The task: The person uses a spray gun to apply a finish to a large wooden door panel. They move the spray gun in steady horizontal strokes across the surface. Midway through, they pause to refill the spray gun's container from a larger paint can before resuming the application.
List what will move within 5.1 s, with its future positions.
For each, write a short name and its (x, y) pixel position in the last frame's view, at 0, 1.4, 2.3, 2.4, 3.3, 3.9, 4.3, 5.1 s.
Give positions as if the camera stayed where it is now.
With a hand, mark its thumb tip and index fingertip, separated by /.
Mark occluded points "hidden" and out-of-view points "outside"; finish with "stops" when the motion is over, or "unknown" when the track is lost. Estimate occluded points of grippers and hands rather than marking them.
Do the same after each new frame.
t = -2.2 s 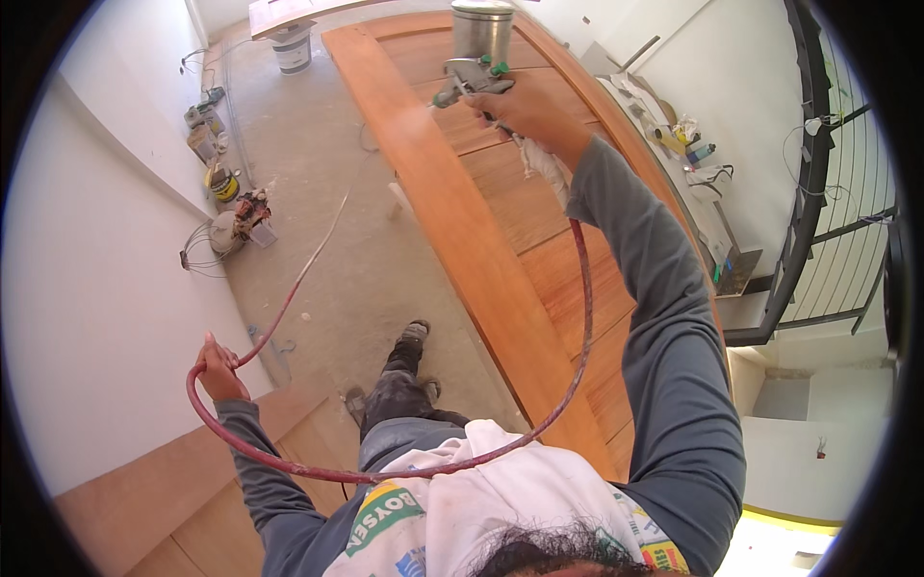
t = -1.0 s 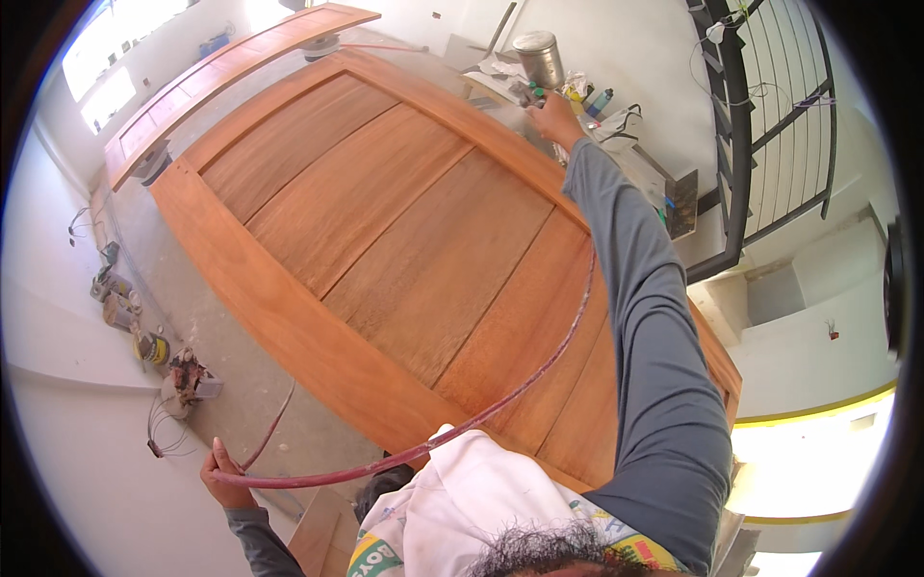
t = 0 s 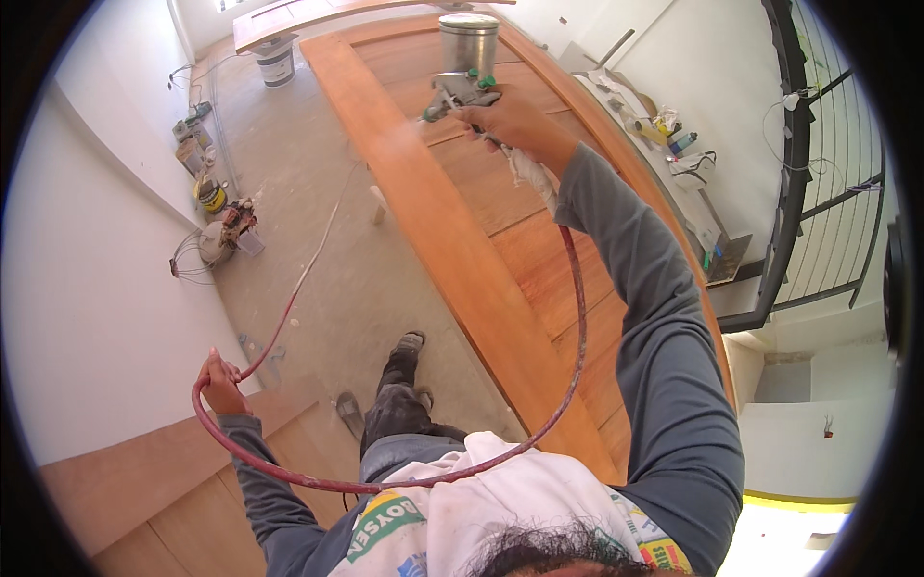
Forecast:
metal spray gun with cup: (465, 75) (640, 92) (473, 107) (466, 107) (631, 98) (649, 108) (586, 115) (546, 152)
red air hose: (375, 488) (433, 326) (387, 523) (386, 523) (432, 373) (437, 379) (418, 491) (421, 521)
left hand: (209, 349)/(222, 374) (284, 235)/(289, 268) (216, 395)/(228, 419) (216, 396)/(228, 420) (288, 260)/(293, 290) (282, 267)/(286, 297) (252, 358)/(262, 381) (258, 387)/(269, 411)
right hand: (459, 112)/(463, 116) (630, 109)/(638, 101) (466, 148)/(468, 150) (462, 151)/(463, 152) (621, 121)/(624, 117) (637, 130)/(641, 125) (577, 147)/(579, 147) (540, 193)/(541, 192)

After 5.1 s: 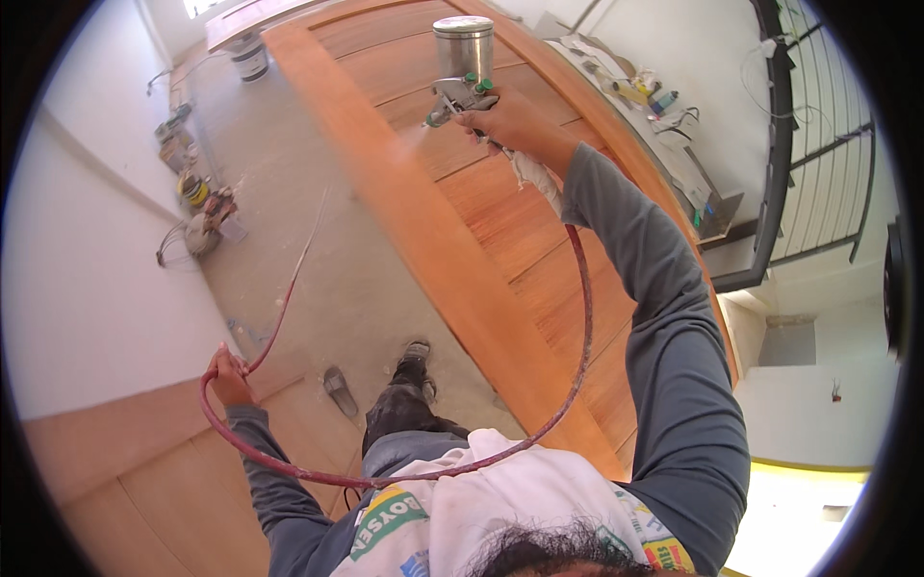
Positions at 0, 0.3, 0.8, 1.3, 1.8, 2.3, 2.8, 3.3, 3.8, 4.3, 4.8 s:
metal spray gun with cup: (462, 78) (552, 54) (621, 61) (604, 66) (477, 91) (486, 101) (611, 78) (649, 82) (611, 91) (490, 143) (565, 133)
red air hose: (383, 482) (389, 424) (413, 339) (410, 403) (404, 507) (412, 512) (432, 433) (454, 366) (430, 454) (426, 529) (429, 512)
left hand: (219, 343)/(229, 365) (243, 292)/(251, 316) (280, 233)/(283, 268) (249, 272)/(260, 304) (232, 394)/(246, 419) (256, 411)/(263, 435) (291, 324)/(294, 357) (308, 279)/(306, 311) (260, 333)/(271, 361) (248, 427)/(263, 447) (257, 410)/(271, 429)
right hand: (461, 116)/(465, 119) (545, 84)/(549, 85) (610, 80)/(615, 76) (594, 90)/(596, 91) (470, 132)/(477, 133) (483, 146)/(488, 145) (602, 103)/(606, 102) (635, 103)/(640, 97) (602, 119)/(605, 119) (485, 197)/(490, 195) (555, 178)/(557, 172)

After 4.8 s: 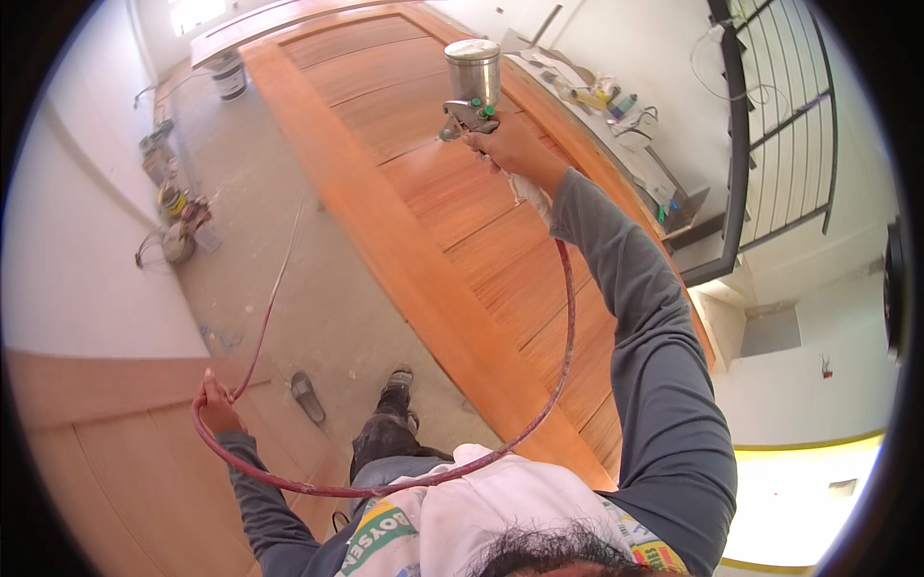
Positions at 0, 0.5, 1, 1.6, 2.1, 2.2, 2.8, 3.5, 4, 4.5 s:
metal spray gun with cup: (472, 100) (568, 84) (596, 92) (497, 108) (424, 157) (453, 142) (595, 107) (609, 120) (525, 146) (470, 213)
red air hose: (372, 492) (384, 392) (398, 367) (400, 506) (395, 533) (395, 525) (396, 434) (404, 434) (405, 529) (415, 549)
left hand: (205, 373)/(217, 393) (235, 282)/(243, 313) (239, 275)/(247, 308) (222, 393)/(238, 415) (216, 426)/(233, 449) (216, 415)/(232, 438) (252, 308)/(260, 340) (247, 311)/(255, 340) (236, 412)/(249, 434) (251, 461)/(262, 482)
right hand: (465, 138)/(470, 136) (561, 107)/(564, 106) (586, 114)/(590, 109) (492, 144)/(496, 146) (425, 201)/(430, 201) (453, 187)/(458, 187) (586, 131)/(587, 131) (597, 143)/(600, 142) (514, 187)/(519, 188) (472, 260)/(475, 257)

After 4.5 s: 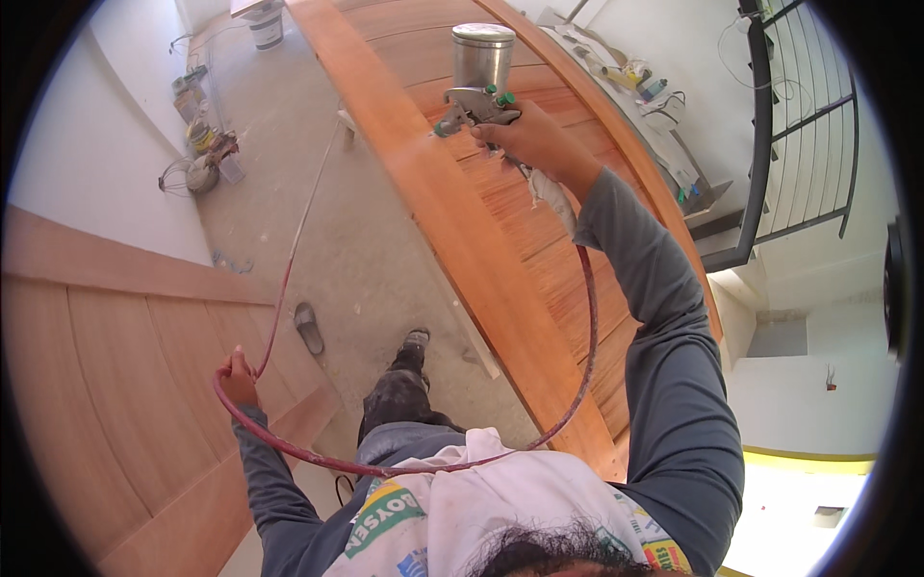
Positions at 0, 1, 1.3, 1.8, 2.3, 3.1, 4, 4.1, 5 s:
metal spray gun with cup: (478, 88) (649, 82) (649, 90) (586, 85) (504, 120) (651, 103) (621, 116) (610, 118) (619, 144)
red air hose: (387, 472) (430, 314) (428, 337) (413, 441) (408, 486) (438, 360) (434, 438) (430, 452) (433, 477)
left hand: (236, 346)/(242, 369) (301, 194)/(299, 225) (285, 211)/(288, 241) (247, 309)/(260, 335) (239, 346)/(255, 368) (296, 240)/(303, 268) (274, 319)/(286, 341) (271, 331)/(285, 353) (272, 360)/(287, 383)
right hand: (477, 127)/(481, 132) (635, 99)/(639, 96) (637, 107)/(641, 105) (577, 115)/(580, 114) (505, 162)/(505, 166) (641, 124)/(642, 120) (611, 144)/(613, 144) (600, 149)/(603, 150) (610, 181)/(610, 174)

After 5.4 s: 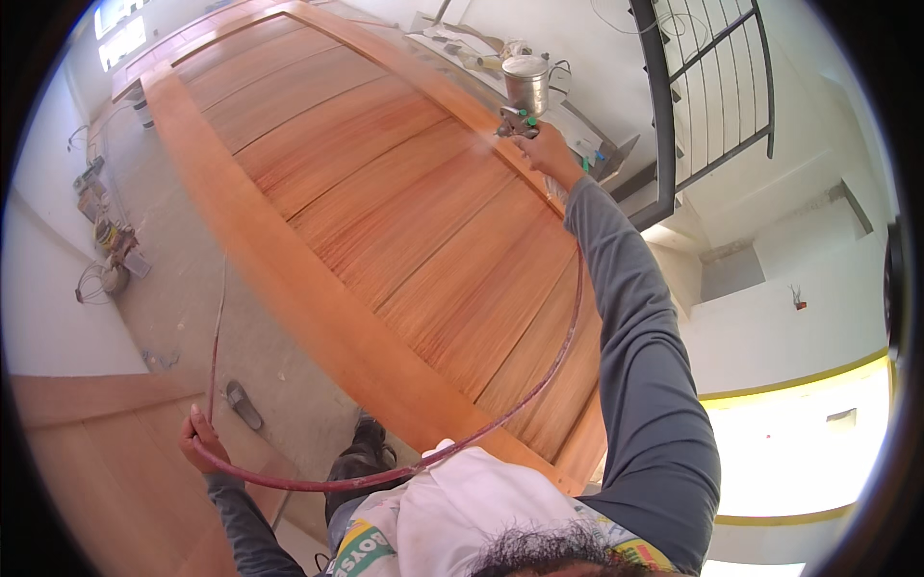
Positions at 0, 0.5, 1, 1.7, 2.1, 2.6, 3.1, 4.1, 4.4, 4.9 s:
metal spray gun with cup: (523, 105) (553, 107) (480, 158) (397, 266) (515, 145) (576, 116) (554, 149) (461, 287) (539, 179) (581, 131)
red air hose: (361, 482) (363, 459) (380, 537) (377, 566) (375, 521) (382, 474) (405, 538) outside (421, 555) (426, 511)
left hand: (191, 407)/(208, 430) (191, 406)/(208, 431) (199, 452)/(216, 458) (186, 477)/(204, 485) (197, 448)/(211, 447) (209, 407)/(221, 418) (228, 473)/(243, 477) (278, 541)/(292, 541) (267, 516)/(279, 519) (270, 472)/(280, 489)
right hand: (513, 138)/(518, 131) (543, 135)/(544, 126) (477, 201)/(481, 195) (405, 322)/(409, 309) (510, 185)/(511, 177) (566, 143)/(569, 135) (544, 187)/(546, 183) (467, 341)/(464, 318) (534, 223)/(534, 205) (572, 159)/(573, 149)

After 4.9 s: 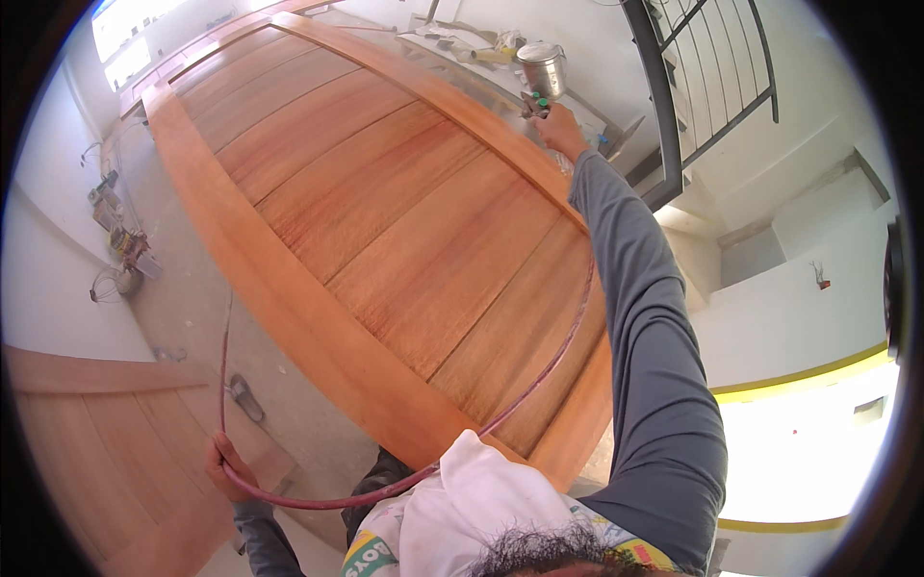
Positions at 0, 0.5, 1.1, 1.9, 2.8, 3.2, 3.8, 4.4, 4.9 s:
metal spray gun with cup: (540, 89) (526, 116) (307, 285) (518, 128) (573, 115) (475, 197) (425, 298) (593, 134) (623, 125)
red air hose: (375, 496) (407, 527) outside (497, 569) (519, 535) (508, 561) (521, 547) (514, 456) (537, 445)
left hand: (218, 433)/(229, 454) (281, 485)/(271, 499) (287, 554)/(292, 558) outside outside outside outside outside/(376, 570) (403, 573)/(395, 563)
right hand: (533, 120)/(536, 110) (520, 154)/(521, 150) (327, 343)/(338, 332) (516, 171)/(514, 164) (563, 151)/(560, 139) (475, 252)/(471, 237) (438, 347)/(434, 326) (590, 168)/(585, 160) (610, 156)/(609, 150)

